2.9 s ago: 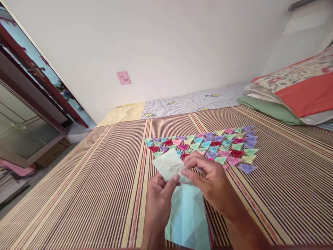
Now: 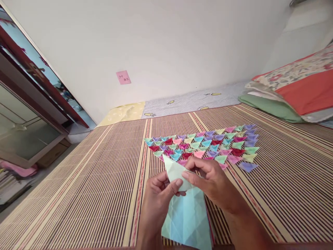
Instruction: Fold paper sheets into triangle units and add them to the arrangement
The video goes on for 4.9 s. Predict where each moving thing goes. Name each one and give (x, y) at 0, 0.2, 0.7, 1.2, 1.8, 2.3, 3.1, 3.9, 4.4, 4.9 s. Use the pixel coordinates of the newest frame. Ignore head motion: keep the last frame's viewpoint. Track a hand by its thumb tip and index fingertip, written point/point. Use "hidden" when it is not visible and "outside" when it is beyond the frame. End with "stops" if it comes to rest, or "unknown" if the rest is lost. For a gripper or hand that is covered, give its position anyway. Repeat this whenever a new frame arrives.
pale green origami paper: (176, 173) (178, 175) (171, 167) (177, 168) (176, 170) (174, 173) (168, 165) (183, 178) (183, 180) (179, 180)
left hand: (183, 179)/(183, 180) (188, 181)/(188, 182) (173, 169)/(173, 171) (182, 170)/(182, 170) (178, 171)/(177, 168) (173, 169)/(171, 171) (171, 170)/(165, 166) (180, 176)/(181, 176) (169, 168)/(174, 169) (172, 166)/(176, 159)
right hand: (183, 171)/(188, 179) (183, 175)/(189, 184) (195, 152)/(194, 160) (178, 164)/(179, 172) (175, 168)/(175, 175) (176, 166)/(179, 175) (184, 166)/(185, 170) (184, 174)/(181, 173) (182, 167)/(186, 173) (183, 167)/(178, 172)

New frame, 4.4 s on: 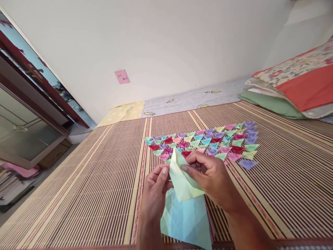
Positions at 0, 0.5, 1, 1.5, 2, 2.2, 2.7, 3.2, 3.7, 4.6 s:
pale green origami paper: (182, 178) (178, 179) (173, 173) (175, 172) (171, 172) (170, 170) (173, 179) (176, 181) (175, 182) (173, 185)
left hand: (168, 167)/(173, 167) (171, 165)/(175, 157) (173, 167)/(166, 156) (176, 175)/(174, 162) (172, 172)/(167, 158) (173, 171)/(166, 157) (166, 167)/(167, 170) (177, 171)/(177, 175) (172, 176)/(177, 172) (166, 176)/(178, 179)
right hand: (181, 165)/(185, 171) (182, 165)/(177, 170) (179, 167)/(175, 173) (184, 161)/(180, 165) (187, 160)/(177, 162) (178, 162)/(178, 164) (176, 168)/(181, 176) (175, 166)/(180, 176) (174, 165)/(182, 176) (175, 174)/(177, 181)

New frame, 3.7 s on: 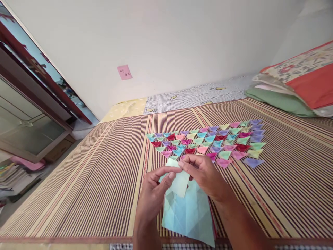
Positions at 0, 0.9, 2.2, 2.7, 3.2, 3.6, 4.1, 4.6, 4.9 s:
left hand: (175, 172)/(180, 168) (170, 172)/(182, 175) (177, 170)/(172, 178) (178, 168)/(170, 179) (177, 167)/(166, 165) (177, 167)/(166, 159) (176, 171)/(173, 169) (176, 170)/(174, 171) (174, 167)/(172, 169)
right hand: (178, 161)/(186, 172) (179, 171)/(181, 177) (179, 164)/(183, 173) (181, 165)/(185, 173) (180, 163)/(186, 174) (179, 162)/(179, 170) (180, 163)/(182, 171) (174, 168)/(183, 176) (182, 163)/(188, 173)

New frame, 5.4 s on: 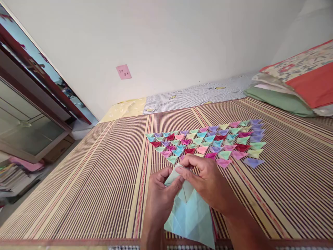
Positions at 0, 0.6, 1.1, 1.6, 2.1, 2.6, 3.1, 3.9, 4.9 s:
pale green origami paper: (182, 182) (183, 181) (184, 185) (167, 162) (177, 168) (179, 167) (175, 165) (180, 168) (181, 170)
left hand: (186, 175)/(180, 186) (183, 176)/(190, 184) (189, 183)/(184, 185) (165, 160)/(164, 154) (175, 168)/(169, 163) (183, 168)/(178, 167) (178, 166)/(176, 164) (182, 170)/(182, 172) (182, 171)/(182, 176)
right hand: (177, 166)/(181, 176) (181, 161)/(188, 174) (173, 175)/(177, 183) (169, 169)/(169, 169) (183, 167)/(191, 174) (182, 166)/(186, 171) (186, 161)/(188, 165) (184, 161)/(188, 166) (184, 161)/(188, 161)

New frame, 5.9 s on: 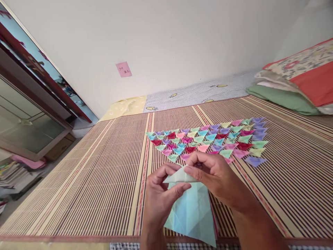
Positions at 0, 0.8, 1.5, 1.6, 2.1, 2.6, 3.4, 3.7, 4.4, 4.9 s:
pale green origami paper: (182, 176) (183, 175) (183, 174) (183, 174) (183, 171) (180, 173) (180, 173) (169, 166) (164, 165) (160, 165)
left hand: (191, 182)/(181, 185) (182, 175)/(179, 185) (179, 170)/(173, 176) (179, 169)/(172, 174) (166, 164)/(163, 160) (185, 173)/(179, 181) (182, 172)/(178, 182) (172, 164)/(171, 169) (166, 165)/(167, 172) (162, 163)/(159, 168)
right hand: (184, 167)/(191, 175) (183, 168)/(189, 177) (183, 164)/(187, 171) (184, 163)/(188, 170) (185, 161)/(188, 167) (183, 164)/(187, 171) (183, 161)/(186, 163) (174, 172)/(186, 179) (173, 166)/(175, 175) (177, 159)/(175, 178)

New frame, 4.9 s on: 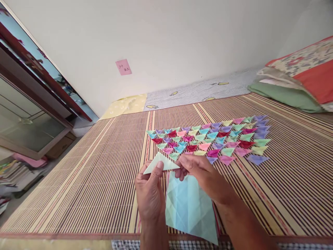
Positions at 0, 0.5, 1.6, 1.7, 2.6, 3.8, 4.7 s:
pale green origami paper: (161, 163) (165, 164) (173, 165) (173, 166) (174, 161) (174, 165) (171, 166)
left hand: (163, 162)/(160, 166) (169, 163)/(166, 171) (177, 163)/(178, 172) (177, 162)/(180, 173) (172, 162)/(170, 169) (167, 162)/(167, 166) (164, 160)/(172, 164)
right hand: (178, 157)/(176, 176) (172, 166)/(177, 178) (174, 159)/(176, 168) (175, 157)/(178, 169) (175, 161)/(179, 166) (187, 151)/(184, 154) (176, 163)/(166, 165)

